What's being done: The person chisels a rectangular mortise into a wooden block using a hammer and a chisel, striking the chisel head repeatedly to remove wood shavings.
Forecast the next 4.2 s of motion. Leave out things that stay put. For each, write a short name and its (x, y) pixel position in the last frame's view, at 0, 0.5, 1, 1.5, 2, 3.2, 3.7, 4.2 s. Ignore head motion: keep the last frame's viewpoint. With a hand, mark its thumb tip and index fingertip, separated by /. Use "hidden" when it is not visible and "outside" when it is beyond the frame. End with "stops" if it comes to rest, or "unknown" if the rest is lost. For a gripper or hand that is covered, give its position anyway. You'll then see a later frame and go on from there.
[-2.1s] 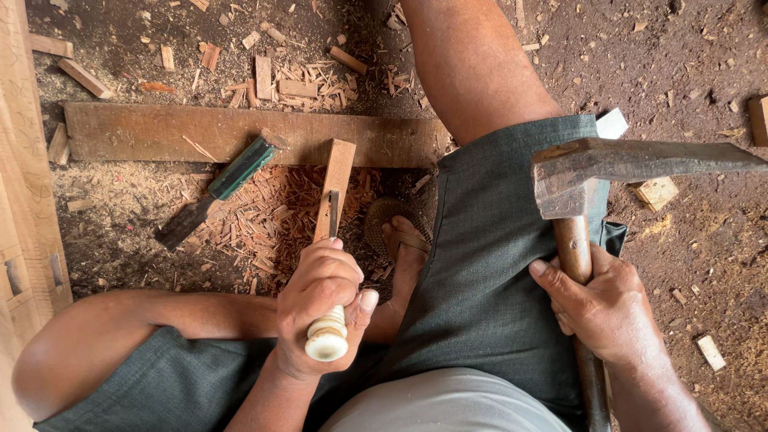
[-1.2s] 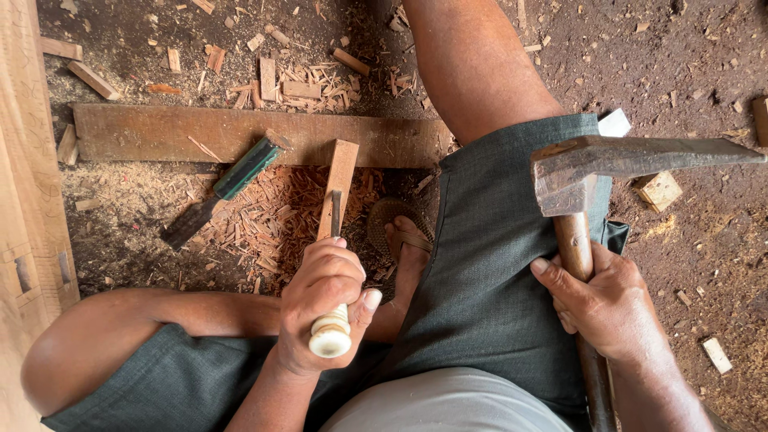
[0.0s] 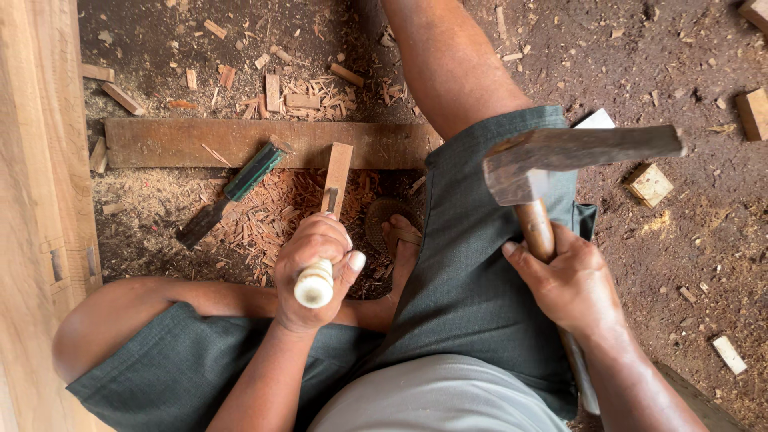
adze-head hammer with wooden handle: (536, 226) (414, 271) (390, 202) (392, 198) (397, 216) (392, 210) (529, 201) (549, 214)
white-handled chisel: (320, 254) hidden hidden hidden hidden hidden hidden (269, 250)
left hand: (364, 255)/(340, 259) (332, 201)/(331, 186) (352, 170)/(343, 137) (360, 166)/(348, 137) (360, 166)/(351, 134) (357, 180)/(342, 144) (311, 178)/(292, 196) (299, 232)/(285, 241)
right hand: (510, 245)/(531, 245) (431, 280)/(439, 259) (403, 217)/(411, 193) (421, 217)/(421, 183) (407, 235)/(427, 212) (415, 221)/(427, 214) (501, 222)/(521, 221) (515, 228)/(537, 232)

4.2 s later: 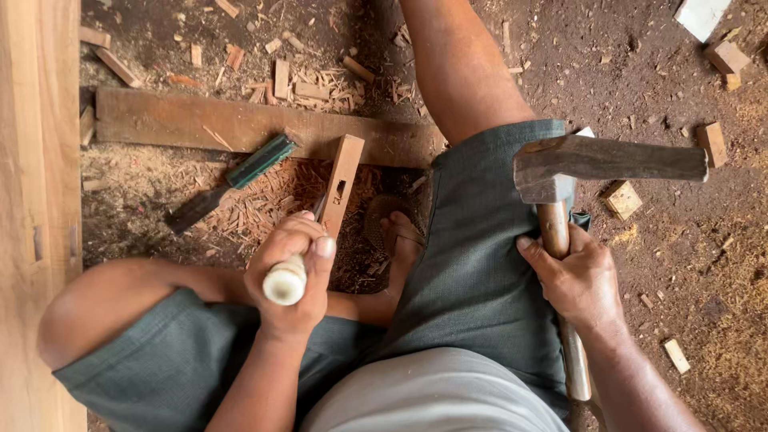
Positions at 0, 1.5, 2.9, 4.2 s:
adze-head hammer with wooden handle: (554, 230) (441, 253) (562, 253) (563, 275)
white-handled chisel: (296, 256) hidden (313, 133) (280, 205)
left hand: (328, 238)/(312, 246) (384, 188)/(373, 185) (331, 139)/(316, 117) (77, 354)/(55, 354)
right hand: (523, 243)/(541, 248) (463, 271)/(478, 260) (532, 263)/(546, 278) (538, 280)/(545, 297)

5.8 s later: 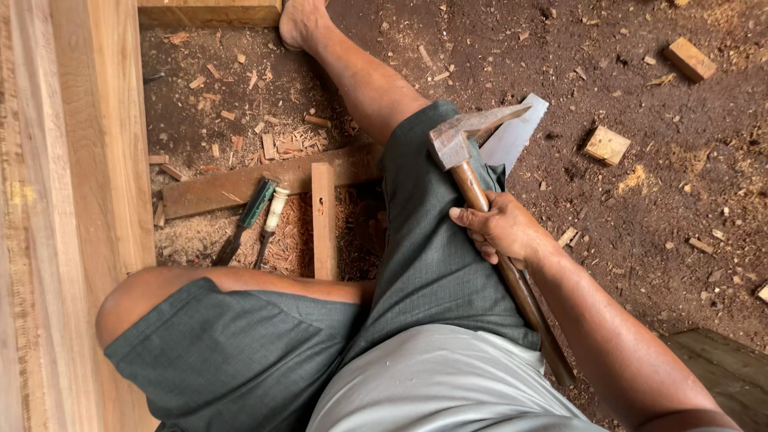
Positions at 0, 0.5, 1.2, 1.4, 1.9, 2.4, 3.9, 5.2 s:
adze-head hammer with wooden handle: (475, 194) (471, 186) (464, 183) (459, 181) (452, 181) (452, 185) (450, 180) (450, 175)
white-handled chisel: (269, 228) (269, 228) (269, 228) (270, 201) (235, 180) (238, 176) (294, 169) (235, 168)
left hand: (154, 360)/(156, 357) (108, 335)/(111, 329) (250, 178)/(246, 188) (273, 207)/(273, 211) (267, 167)/(269, 177) (278, 156)/(274, 163) (331, 155)/(324, 166) (270, 138)/(278, 152)
right hand: (452, 211)/(473, 222) (450, 205)/(469, 212) (448, 204)/(464, 213) (442, 203)/(458, 209) (434, 202)/(450, 206) (434, 204)/(449, 208) (433, 199)/(449, 206) (435, 196)/(452, 204)

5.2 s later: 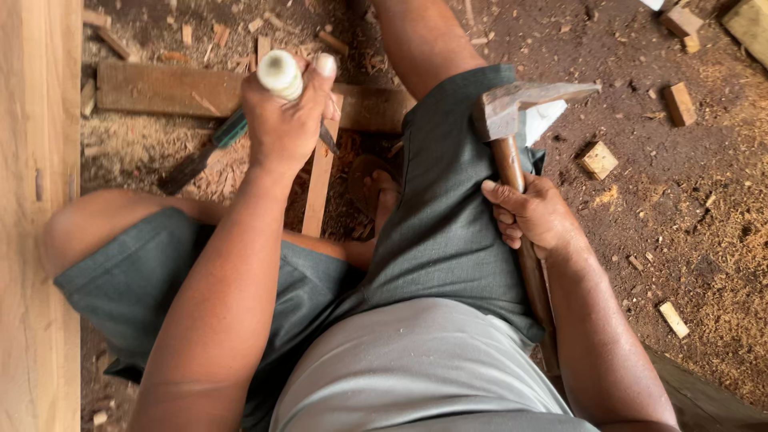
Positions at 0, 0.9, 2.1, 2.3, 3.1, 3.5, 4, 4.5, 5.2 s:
adze-head hammer with wooden handle: (510, 168) (511, 166) (510, 167) (510, 166) (508, 167) (493, 172) (392, 153) (521, 187) (543, 170)
white-handled chisel: (298, 100) (317, 97) (356, 106) (347, 100) (314, 108) (327, 121) (306, 114) (277, 105) (407, 171)
left hand: (330, 65)/(327, 85) (354, 76)/(340, 100) (390, 94)/(373, 104) (384, 88)/(368, 99) (350, 90)/(340, 104) (359, 103)/(347, 112) (355, 114)/(355, 101) (332, 81)/(317, 101) (460, 165)/(438, 171)
right hand: (486, 186)/(501, 198) (487, 183)/(500, 194) (487, 182)/(499, 195) (487, 182)/(499, 195) (486, 183)/(497, 195) (469, 192)/(492, 192) (401, 174)/(421, 159) (496, 202)/(518, 209) (515, 191)/(531, 202)

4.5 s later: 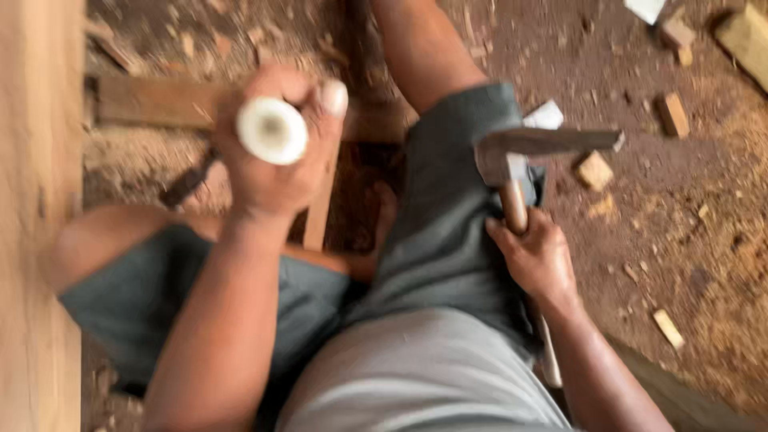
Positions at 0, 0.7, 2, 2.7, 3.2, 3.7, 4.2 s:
adze-head hammer with wooden handle: (515, 206) (536, 191) (514, 203) (476, 206) (533, 216) stops
white-handled chisel: (277, 136) (406, 191) (384, 181) (340, 173) (278, 150) (272, 140) (294, 136)
left hand: (333, 106)/(316, 126) (457, 185)/(434, 191) (417, 170)/(402, 173) (378, 156)/(363, 165) (301, 118)/(298, 135) (291, 106)/(288, 134) (328, 111)/(319, 142)
right hand: (490, 221)/(511, 228) (508, 210)/(524, 221) (478, 215)/(491, 205) (467, 232)/(490, 225) (506, 227)/(523, 239) stops

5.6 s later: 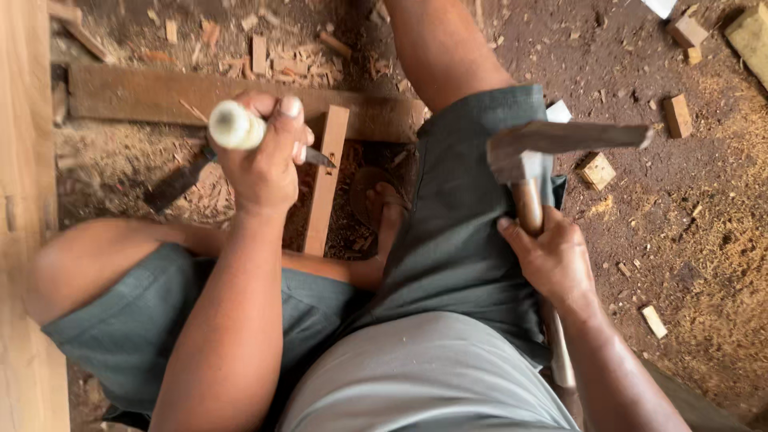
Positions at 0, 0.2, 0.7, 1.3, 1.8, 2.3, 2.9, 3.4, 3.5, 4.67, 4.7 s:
adze-head hammer with wooden handle: (528, 206) (534, 198) (526, 196) (437, 191) (418, 189) (410, 201) (528, 220) (534, 215) (532, 211) (546, 216) (545, 217)
white-handled chisel: (268, 139) (274, 138) (293, 141) hidden hidden hidden (328, 181) (282, 131) (279, 132) (285, 132) (285, 131)
left hand: (289, 101)/(290, 124) (294, 101)/(289, 129) (330, 113)/(322, 135) (363, 132)/(364, 124) (310, 114)/(330, 101) (324, 141)/(334, 135) (371, 161)/(339, 181) (325, 101)/(308, 125) (327, 102)/(310, 133) (327, 107)/(318, 140) (327, 107)/(319, 140)
right hand: (501, 220)/(523, 230) (505, 219)/(523, 225) (496, 215)/(514, 222) (438, 211)/(457, 194) (439, 214)/(451, 204) (440, 213)/(436, 198) (503, 230)/(521, 238) (507, 226)/(520, 238) (507, 223)/(520, 236) (514, 229)/(526, 242) (513, 229)/(526, 242)

